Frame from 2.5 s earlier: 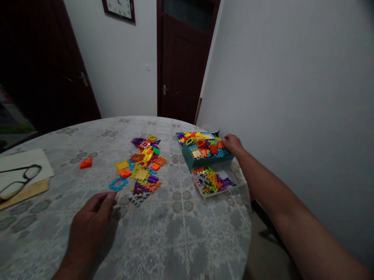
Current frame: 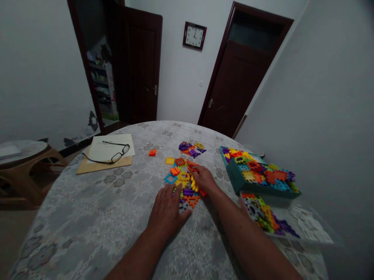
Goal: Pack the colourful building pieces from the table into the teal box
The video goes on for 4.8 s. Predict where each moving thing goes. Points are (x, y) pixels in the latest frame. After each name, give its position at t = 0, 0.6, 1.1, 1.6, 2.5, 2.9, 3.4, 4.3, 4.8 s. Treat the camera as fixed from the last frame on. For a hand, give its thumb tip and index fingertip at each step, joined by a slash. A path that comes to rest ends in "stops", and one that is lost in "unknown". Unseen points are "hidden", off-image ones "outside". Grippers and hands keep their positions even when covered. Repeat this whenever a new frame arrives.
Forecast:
red gear piece: hidden (212, 186) (207, 191) (205, 191) (195, 196) (170, 190) (169, 187) (179, 196) (188, 204)
orange square lattice piece: hidden hidden hidden hidden hidden hidden hidden (202, 196) (190, 200)
yellow ridged block: (194, 185) (199, 206) (199, 206) (199, 206) hidden hidden (209, 202) hidden hidden
green ridged block: (203, 158) (203, 158) hidden hidden hidden hidden (208, 192) hidden hidden
left hand: (185, 210)/(181, 187) (183, 204)/(184, 193) (178, 197)/(179, 188) (176, 216)/(177, 204) (186, 197)/(185, 189) (175, 185)/(170, 190) (174, 187)/(170, 185) (186, 198)/(184, 190) (193, 202)/(193, 197)
right hand: (193, 172)/(190, 170) (210, 184)/(208, 186) (207, 193)/(204, 183) (207, 195)/(203, 185) (200, 199)/(197, 185) (195, 205)/(193, 197) (219, 197)/(211, 187) (206, 194)/(202, 189) (192, 205)/(189, 194)

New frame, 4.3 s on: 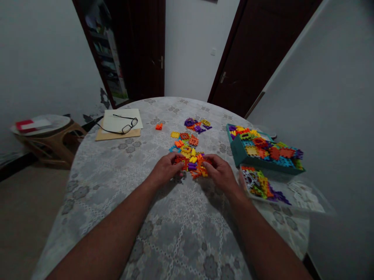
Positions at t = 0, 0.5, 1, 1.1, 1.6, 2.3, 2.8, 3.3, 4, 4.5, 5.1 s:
red gear piece: (179, 163) (187, 169) (180, 162) (179, 161) (177, 160) (178, 161) (179, 160) (170, 155) (173, 157) (179, 161) (185, 160)
orange square lattice piece: (201, 164) (189, 166) (182, 161) (182, 159) (180, 158) (180, 160) (181, 159) (172, 153) (175, 155) (180, 159) (186, 158)
yellow triangle piece: hidden hidden hidden hidden (200, 155) (200, 155) (200, 154) (199, 157) (202, 150) (192, 162) (193, 171)
small purple ridged block: (201, 158) (201, 158) (201, 158) (201, 158) (210, 156) hidden hidden hidden hidden hidden (210, 156)
left hand: (185, 164)/(185, 158) (191, 167)/(192, 164) (179, 158)/(182, 154) (179, 157)/(182, 153) (178, 156)/(180, 151) (178, 157)/(181, 152) (178, 156)/(180, 151) (169, 151)/(170, 147) (175, 158)/(176, 149) (178, 163)/(182, 151) (188, 161)/(188, 157)
right hand: (204, 163)/(201, 158) (191, 170)/(189, 162) (207, 163)/(206, 158) (206, 163)/(204, 156) (208, 165)/(208, 158) (202, 170)/(199, 169) (206, 160)/(202, 158) (203, 158)/(202, 156) (205, 152)/(203, 150) (193, 164)/(190, 162) (191, 163)/(190, 155)

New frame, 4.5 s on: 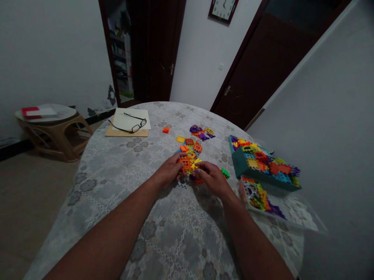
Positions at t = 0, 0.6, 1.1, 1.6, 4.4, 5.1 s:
red gear piece: (185, 165) (191, 165) (239, 162) (287, 168) (281, 167) (284, 167)
orange square lattice piece: (186, 163) (193, 163) (242, 161) (290, 168) hidden hidden
yellow triangle piece: (197, 167) (199, 177) (201, 185) stops
left hand: (185, 166)/(188, 155) (195, 166)/(194, 162) (193, 162)/(188, 160) unknown
right hand: (199, 169)/(195, 166) (197, 168)/(197, 161) (243, 163)/(241, 158) (293, 169)/(291, 166) (288, 176)/(289, 174) (296, 165)/(293, 161)

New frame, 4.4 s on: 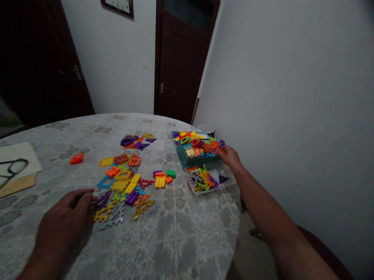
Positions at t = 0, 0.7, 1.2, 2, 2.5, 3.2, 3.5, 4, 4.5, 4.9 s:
yellow ridged block: (160, 182) (160, 182) (160, 182) (156, 188) (162, 183) (153, 194) (149, 199) (140, 211) (145, 201) (143, 201)
long purple ridged block: (132, 198) (132, 198) (132, 198) (132, 198) (128, 200) (120, 203) (123, 201) (134, 198) (139, 203) (141, 212)
right hand: (219, 152)/(220, 149) (220, 141)/(218, 139) (167, 191)/(163, 189) (157, 192)/(152, 182) (161, 184)/(156, 179) (157, 189)/(157, 185) (158, 187)/(158, 185) (136, 194)/(133, 205) (142, 188)/(137, 187) (142, 187)/(136, 187)

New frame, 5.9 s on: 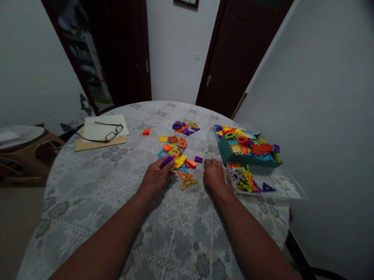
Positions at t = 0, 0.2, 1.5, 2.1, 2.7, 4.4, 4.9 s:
long purple ridged block: (167, 162) (169, 163) (185, 174) (186, 174) (189, 169) hidden hidden
green ridged block: hidden hidden (188, 181) (188, 182) (187, 182) hidden (227, 132)
left hand: (176, 161)/(175, 157) (178, 164)/(178, 158) (182, 180)/(190, 164) (187, 179)/(190, 163) (183, 176)/(189, 164) (167, 165)/(170, 166) (167, 167)/(170, 167)
right hand: (208, 168)/(204, 163) (204, 163)/(200, 161) (187, 166)/(182, 166) (188, 167)/(182, 167) (184, 169)/(182, 168) unknown

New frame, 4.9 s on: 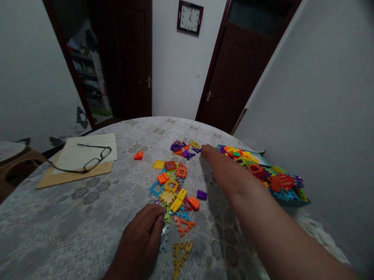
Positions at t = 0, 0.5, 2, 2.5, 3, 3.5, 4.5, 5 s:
pile of colourful building pieces: (171, 194) (171, 194) (173, 198) (174, 204) (170, 217) (173, 232) (174, 237) (181, 219)
left hand: (162, 217)/(167, 214) (163, 217)/(167, 213) (167, 152)/(162, 146) (169, 174)/(170, 166) (169, 183)/(167, 175) (166, 208)/(167, 188) outside/(160, 247) (182, 275)/(175, 222)

